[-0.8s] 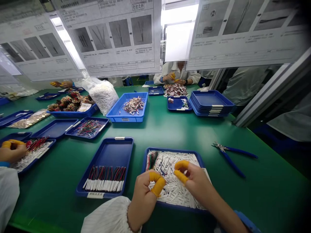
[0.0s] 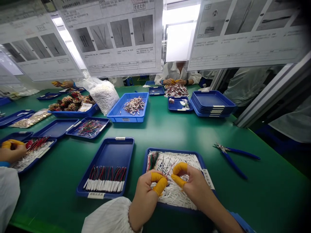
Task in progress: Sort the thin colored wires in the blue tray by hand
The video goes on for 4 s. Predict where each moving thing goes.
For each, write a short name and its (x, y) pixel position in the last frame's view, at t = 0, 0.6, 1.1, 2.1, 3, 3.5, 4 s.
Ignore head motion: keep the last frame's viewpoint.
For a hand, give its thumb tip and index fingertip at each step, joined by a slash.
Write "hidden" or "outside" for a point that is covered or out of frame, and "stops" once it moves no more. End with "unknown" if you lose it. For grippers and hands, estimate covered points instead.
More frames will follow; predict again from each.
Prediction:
thin white sleeve tube: hidden hidden (182, 166) (185, 166) (183, 168) (189, 165) (184, 169)
left hand: (167, 181)/(169, 183) (171, 184)/(173, 179) (169, 184)/(171, 182) (170, 188)/(172, 188) (171, 188)/(174, 188) (173, 191)/(174, 194) (174, 190)/(174, 193)
right hand: (176, 178)/(173, 177) (176, 179)/(172, 167) (180, 168)/(183, 159) (184, 169)/(186, 161) (181, 168)/(181, 161) (188, 167)/(190, 159) (183, 172)/(183, 163)

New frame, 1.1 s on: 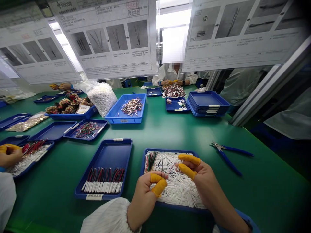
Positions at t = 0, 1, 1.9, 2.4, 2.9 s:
thin white sleeve tube: (179, 165) (181, 164) (179, 166) (185, 163) (180, 167)
left hand: (166, 183)/(168, 181) (167, 187)/(169, 187) (169, 187)/(171, 187) (171, 190)/(171, 192) (171, 189)/(171, 192)
right hand: (176, 167)/(179, 158) (180, 167)/(182, 160) (177, 167)/(177, 160) (183, 165)/(186, 157) (179, 170)/(179, 161)

